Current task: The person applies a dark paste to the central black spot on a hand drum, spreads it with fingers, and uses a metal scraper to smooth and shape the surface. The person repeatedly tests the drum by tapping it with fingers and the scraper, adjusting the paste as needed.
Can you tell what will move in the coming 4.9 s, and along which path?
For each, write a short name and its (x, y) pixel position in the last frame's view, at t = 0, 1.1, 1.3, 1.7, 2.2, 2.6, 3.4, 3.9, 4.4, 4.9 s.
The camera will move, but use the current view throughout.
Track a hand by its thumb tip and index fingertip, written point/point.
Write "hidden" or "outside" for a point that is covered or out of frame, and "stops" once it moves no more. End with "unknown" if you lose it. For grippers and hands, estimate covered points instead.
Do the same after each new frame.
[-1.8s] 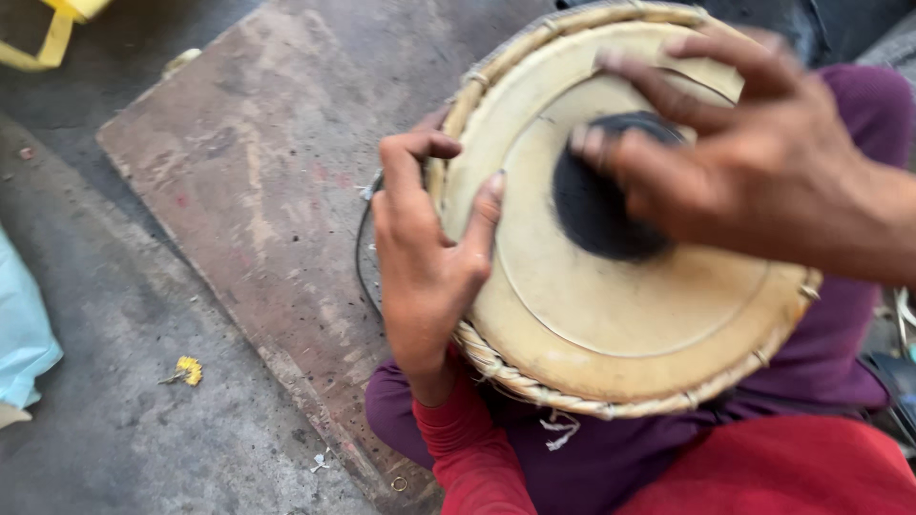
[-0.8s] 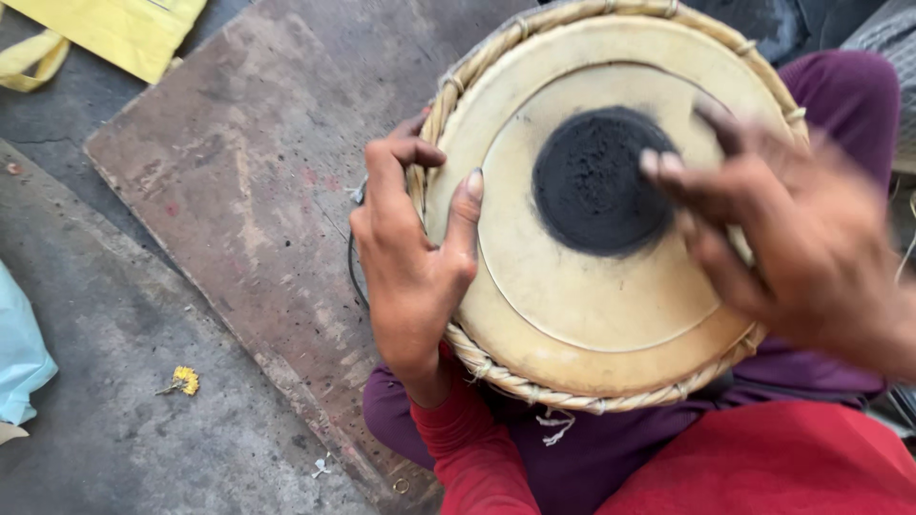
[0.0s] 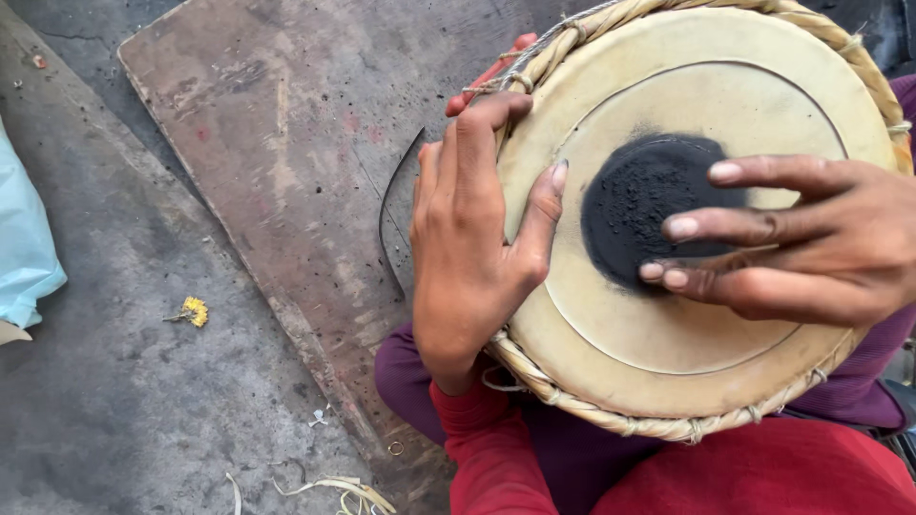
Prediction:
hand drum with black central spot: (698, 217) (689, 218) (691, 218) (684, 221) (680, 200) (711, 201) stops
left hand: (554, 166)/(514, 105) (539, 174)/(508, 149) (541, 174)/(511, 149) (538, 185)/(515, 163) (455, 287)/(420, 290) (562, 158)/(517, 82) (536, 165)/(522, 129) (543, 169)/(532, 141) (545, 177)/(534, 148) (543, 181)/(534, 150)
right hand: (726, 290)/(677, 265) (726, 264)/(705, 213) (697, 297)/(663, 261) (734, 234)/(712, 179) (790, 101)/(766, 60) (723, 318)/(695, 275) (719, 307)/(685, 280) (749, 303)/(725, 264) (718, 233)/(686, 190) (695, 308)/(658, 279)

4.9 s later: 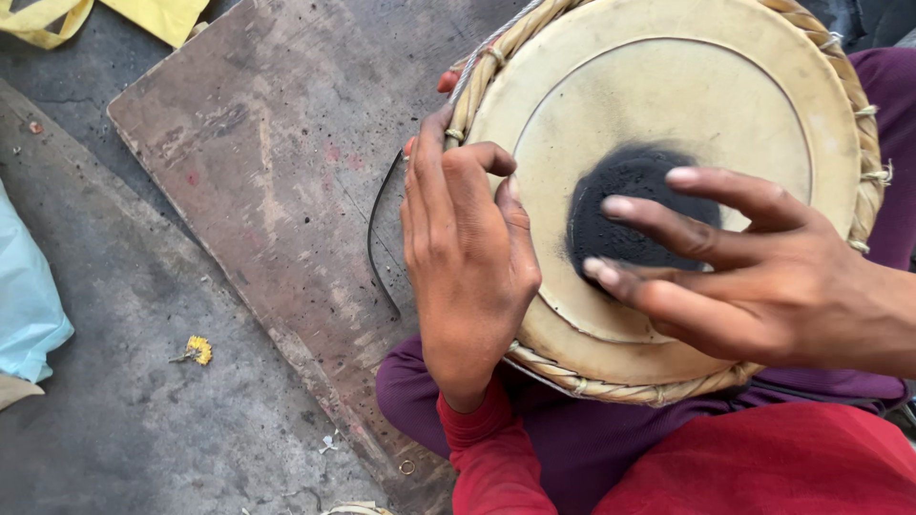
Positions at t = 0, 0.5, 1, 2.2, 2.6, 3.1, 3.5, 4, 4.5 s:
hand drum with black central spot: (663, 193) (650, 191) (624, 190) (627, 200) (622, 203) stops
left hand: (507, 189)/(492, 162) (486, 221)/(455, 202) (494, 200)/(400, 130) (483, 208)/(396, 141) (482, 218)/(396, 147) (480, 220)/(399, 147) (479, 226)/(399, 153) (480, 227)/(399, 154) (475, 222)/(395, 147)
right hand: (668, 294)/(627, 269) (757, 260)/(732, 206) (733, 264)/(704, 236) (695, 255)/(637, 243) (730, 269)/(699, 232) (695, 230)/(650, 194) (708, 323)/(665, 292) (713, 247)/(673, 215) (697, 213)/(668, 182)

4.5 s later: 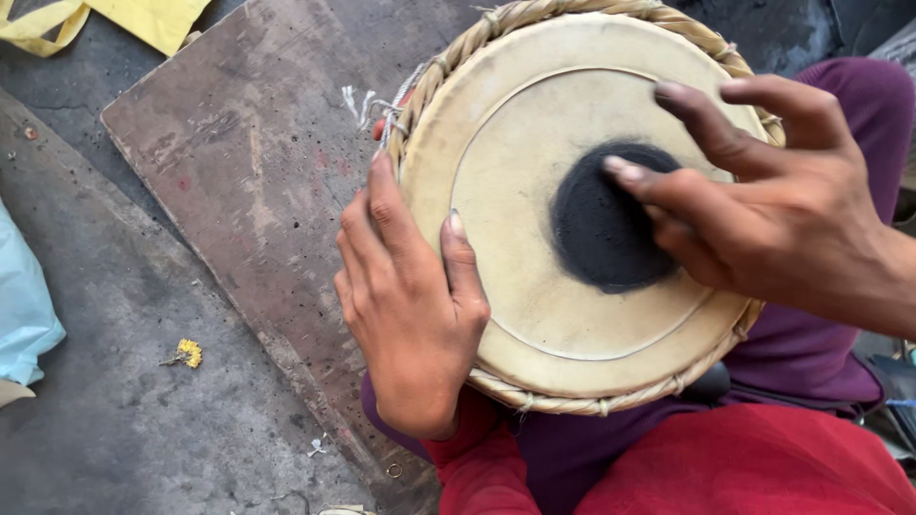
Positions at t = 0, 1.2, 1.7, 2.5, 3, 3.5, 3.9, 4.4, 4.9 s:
hand drum with black central spot: (590, 209) (589, 208) (585, 208) (628, 203) stops
left hand: (454, 227)/(375, 155) (450, 225)/(372, 156) (448, 233)/(370, 173) (496, 198)/(427, 131) (490, 198)/(444, 154) (493, 203)/(458, 169) (494, 201)/(465, 176) (494, 203)/(471, 181) (493, 202)/(469, 183)
right hand: (671, 219)/(642, 188) (644, 288)/(609, 282) (692, 225)/(701, 170) (708, 206)/(685, 157) (718, 222)/(702, 166) (670, 227)/(622, 198) (705, 235)/(642, 202) (654, 233)/(600, 190) (689, 269)/(670, 238)

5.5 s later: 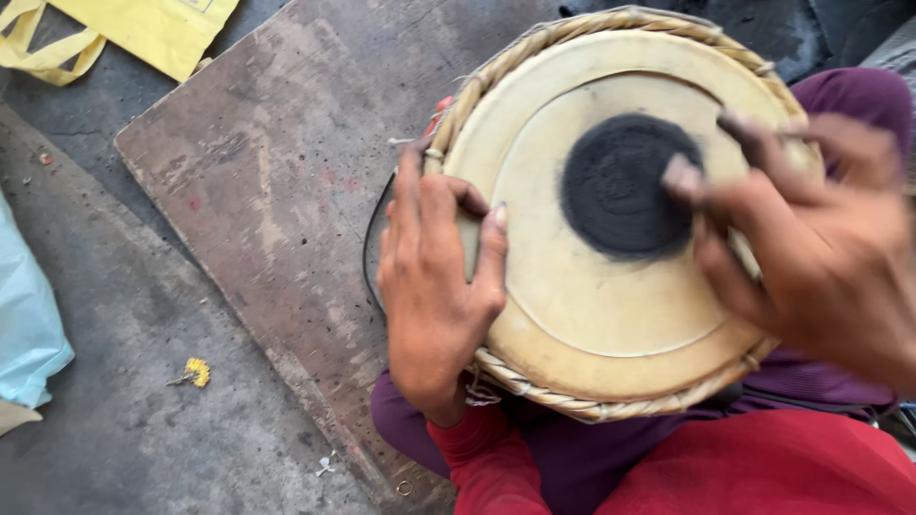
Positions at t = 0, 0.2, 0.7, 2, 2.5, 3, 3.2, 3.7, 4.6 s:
hand drum with black central spot: (627, 215) (610, 221) (585, 225) (572, 227) (570, 228) (572, 223) (568, 222) (584, 217) (577, 213)
left hand: (496, 219)/(468, 203) (468, 247)/(437, 238) (482, 199)/(415, 128) (481, 201)/(414, 155) (481, 198)/(414, 154) (480, 199)/(412, 156) (481, 198)/(413, 153) (475, 210)/(410, 160) (476, 216)/(409, 166)
right hand: (696, 231)/(681, 187) (738, 249)/(741, 198) (696, 241)/(655, 218) (671, 253)/(636, 236) (649, 241)/(600, 238) (682, 260)/(630, 247) (653, 266)/(614, 259) (671, 221)/(622, 220) (651, 248)/(613, 227)

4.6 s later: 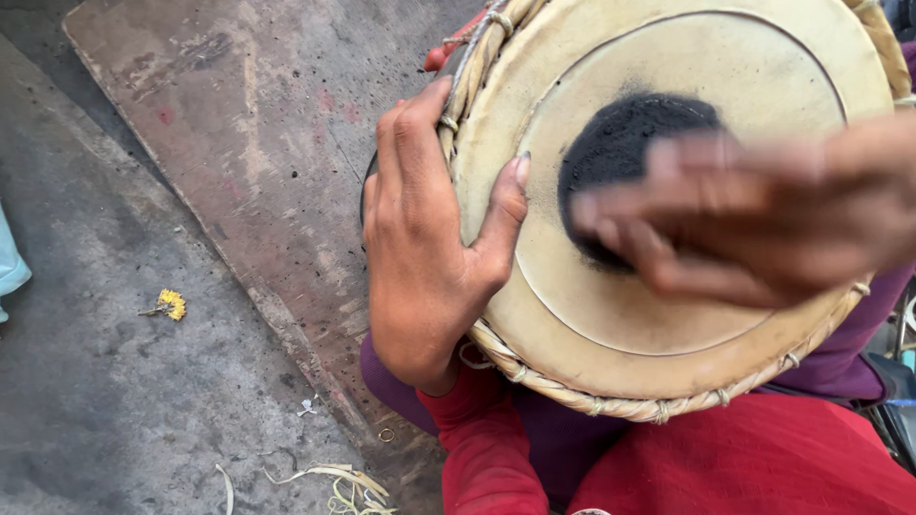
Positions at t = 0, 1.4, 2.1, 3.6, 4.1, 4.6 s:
hand drum with black central spot: (678, 189) (763, 312) (684, 216) (676, 159) stops
curved metal scraper blade: (364, 203) hidden hidden outside outside outside
left hand: (513, 168)/(441, 96) (568, 288)/(461, 228) (526, 198)/(423, 96) (674, 355)/(672, 344) (908, 413)/(797, 352) (884, 362)/(818, 307)
right hand: (703, 227)/(665, 199) (759, 376)/(724, 334) (728, 250)/(809, 151) (778, 385)/(793, 266) outside outside

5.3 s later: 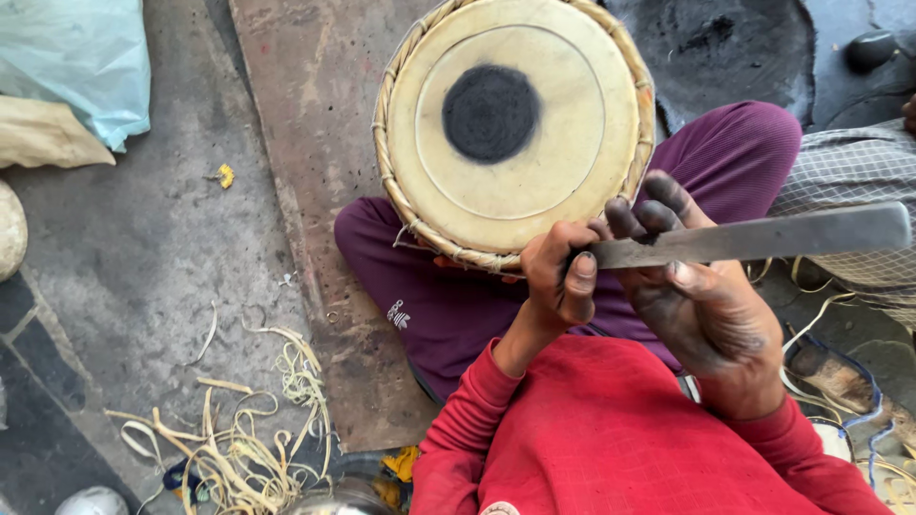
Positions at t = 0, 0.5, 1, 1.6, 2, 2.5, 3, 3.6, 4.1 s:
curved metal scraper blade: (737, 240) (728, 223) (688, 278) (571, 179) (562, 195) (499, 67) (506, 110) (498, 100) (496, 78)
left hand: (588, 253)/(592, 242) (604, 248)/(593, 242) (658, 267)/(636, 267) (489, 220)/(492, 224) (497, 211)/(502, 219) (444, 137)/(443, 103) (460, 186)/(460, 149) (455, 178)/(454, 133) (449, 160)/(453, 115)
right hand: (670, 278)/(657, 190) (749, 282)/(804, 219) (711, 269)/(714, 243) (843, 2)/outside (631, 156)/(624, 150) (587, 76)/(576, 67) (576, 107)/(546, 92) (576, 110)/(542, 101) (582, 92)/(544, 86)

